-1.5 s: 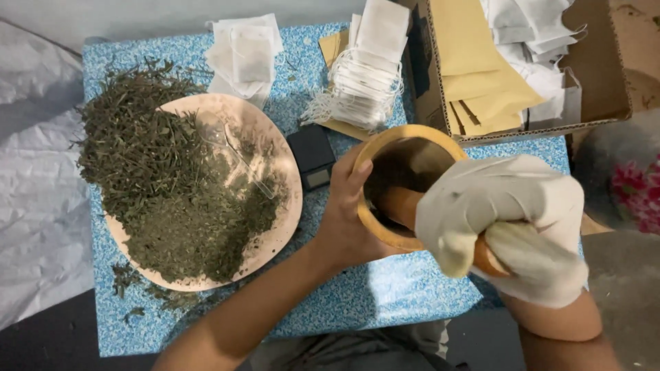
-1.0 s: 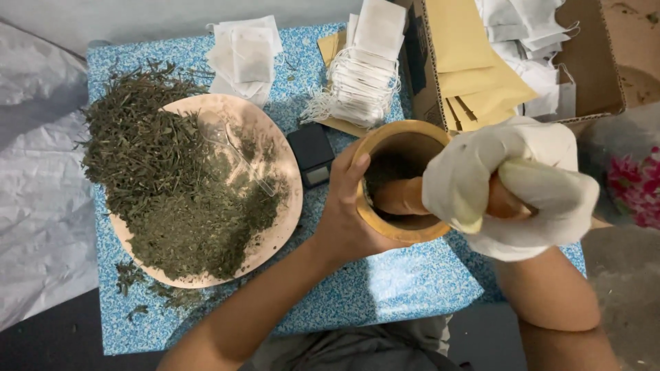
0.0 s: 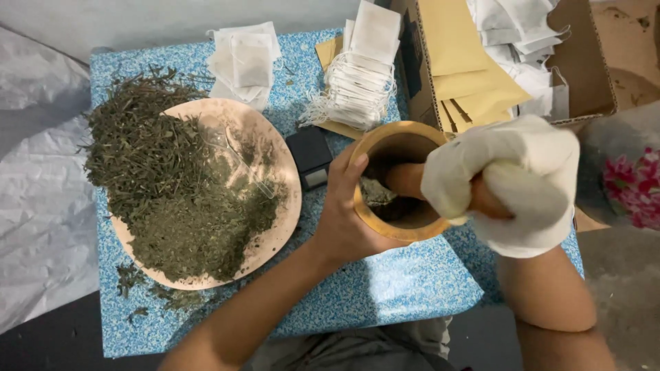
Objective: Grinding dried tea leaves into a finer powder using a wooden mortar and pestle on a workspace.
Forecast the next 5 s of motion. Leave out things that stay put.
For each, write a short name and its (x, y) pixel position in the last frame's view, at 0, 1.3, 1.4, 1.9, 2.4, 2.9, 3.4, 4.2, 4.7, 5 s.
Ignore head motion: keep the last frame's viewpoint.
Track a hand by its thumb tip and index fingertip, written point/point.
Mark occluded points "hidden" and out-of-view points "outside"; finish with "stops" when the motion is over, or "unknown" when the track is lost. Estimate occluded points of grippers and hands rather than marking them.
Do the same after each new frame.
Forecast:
wooden pestle: (449, 188) (437, 197) (434, 194) (434, 191) (434, 200) (455, 176) (442, 169) (448, 180) (439, 192) (456, 179)
right hand: (467, 178)/(459, 193) (471, 217)/(445, 217) (433, 238)/(437, 195) (415, 208)/(412, 161) (404, 224)/(389, 177) (411, 197)/(464, 192) (411, 196)/(417, 149) (416, 202)/(422, 161) (417, 214)/(410, 170) (419, 205)/(432, 173)

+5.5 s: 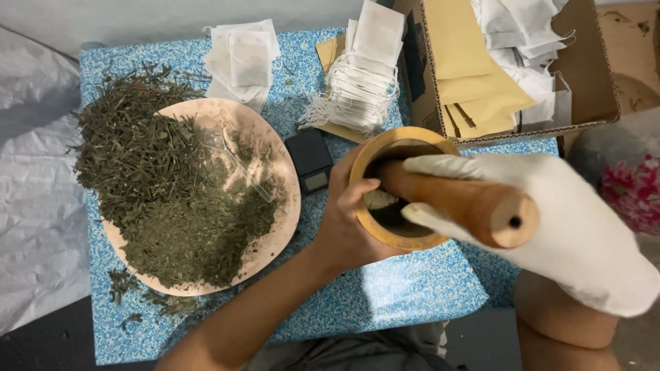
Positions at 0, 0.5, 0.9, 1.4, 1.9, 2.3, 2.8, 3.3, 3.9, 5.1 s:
wooden pestle: (454, 201) (446, 207) (445, 206) (455, 202) (465, 176) (463, 178) (447, 196) (456, 208) (450, 198) (446, 204)
right hand: (430, 227)/(414, 170) (418, 228)/(402, 187) (419, 230)/(399, 175) (415, 221)/(412, 187) (415, 192)/(437, 171) (418, 204)/(428, 161) (413, 215)/(399, 182) (430, 232)/(408, 192) (423, 217)/(404, 166) (420, 226)/(423, 191)

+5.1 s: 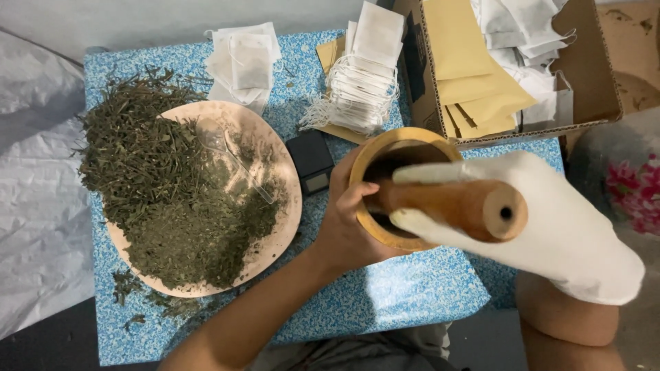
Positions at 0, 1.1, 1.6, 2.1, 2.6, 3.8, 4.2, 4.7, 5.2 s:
wooden pestle: (447, 203) (448, 194) (451, 199) (467, 182) (455, 195) (448, 196) (447, 201) (457, 201) (458, 188)
left hand: (433, 243)/(391, 173) (432, 242)/(383, 187) stops
right hand: (421, 224)/(424, 190) (415, 217)/(406, 164) (413, 216)/(413, 184) (419, 211)/(426, 171) (423, 217)/(401, 179) (417, 217)/(416, 186) (417, 223)/(394, 177) (417, 225)/(438, 206) (418, 203)/(416, 171)

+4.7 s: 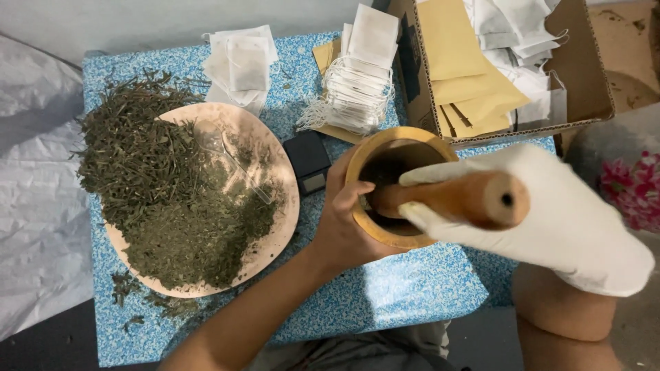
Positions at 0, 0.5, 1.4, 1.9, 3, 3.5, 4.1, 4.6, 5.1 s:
wooden pestle: (451, 199) (452, 187) (446, 190) (432, 209) (444, 217) (442, 214) (452, 197) (445, 207) (445, 204)
left hand: (428, 238)/(375, 185) (424, 240)/(375, 186) (420, 241)/(373, 187) (426, 243)/(372, 186) (428, 240)/(370, 186) (426, 241)/(372, 187) (411, 247)/(375, 179) stops
right hand: (412, 223)/(432, 204) (413, 201)/(411, 170) (473, 150)/(459, 159) (468, 198)/(443, 244) (466, 219)/(481, 237) (467, 205)/(474, 245) (473, 200)/(475, 209) (446, 220)/(457, 234) (451, 225)/(475, 221)

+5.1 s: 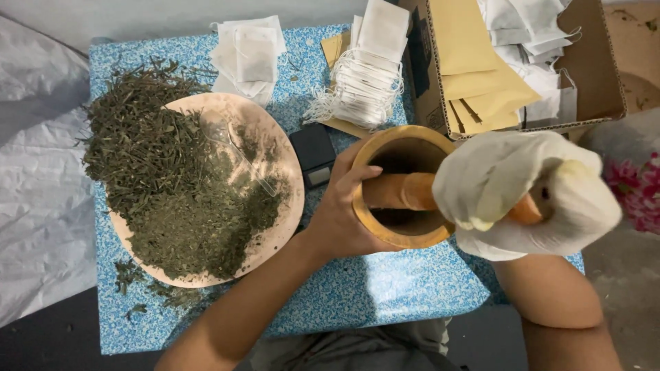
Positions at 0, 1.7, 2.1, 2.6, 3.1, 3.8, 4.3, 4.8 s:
wooden pestle: (454, 197) (448, 207) (464, 196) (488, 159) (462, 176) (487, 193) (437, 198) (463, 218)
right hand: (459, 218)/(485, 213) (467, 220)/(467, 209) (504, 234)/(505, 201) (499, 218)/(517, 172) (467, 207)/(476, 204) (527, 191)/(516, 201) (475, 193)/(468, 194) (470, 236)/(492, 242)

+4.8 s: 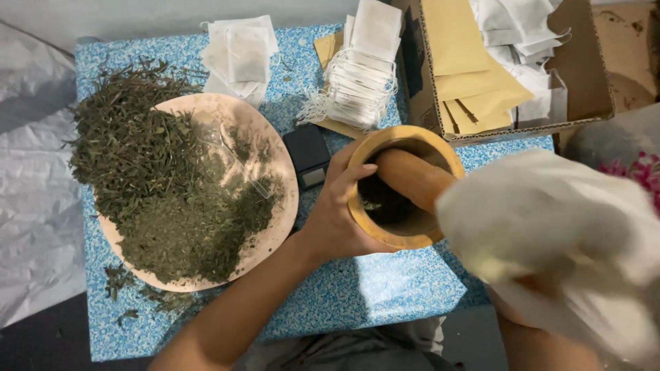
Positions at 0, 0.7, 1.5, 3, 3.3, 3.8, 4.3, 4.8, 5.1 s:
wooden pestle: (459, 216) (430, 206) (457, 214) (432, 177) (436, 176) (460, 168) (450, 183) (445, 190) (433, 183)
wooden mortar: (405, 189) (401, 189) (404, 189) (402, 186) (406, 192) (421, 190) (413, 187) (406, 190) (403, 186)
left hand: (407, 246)/(376, 167) (409, 245)/(378, 167) (413, 242)/(376, 163) (406, 241)/(375, 163) (424, 240)/(374, 162) (450, 247)/(428, 145) (444, 235)/(410, 144) (425, 241)/(367, 154) (423, 241)/(369, 146)
right hand: (466, 235)/(488, 240) (480, 222)/(483, 176) (552, 193)/(507, 168) (460, 164)/(445, 176) (440, 175)/(424, 182) (512, 133)/(462, 135) (434, 205)/(446, 161) (417, 202)/(455, 212) (403, 201)/(428, 191)

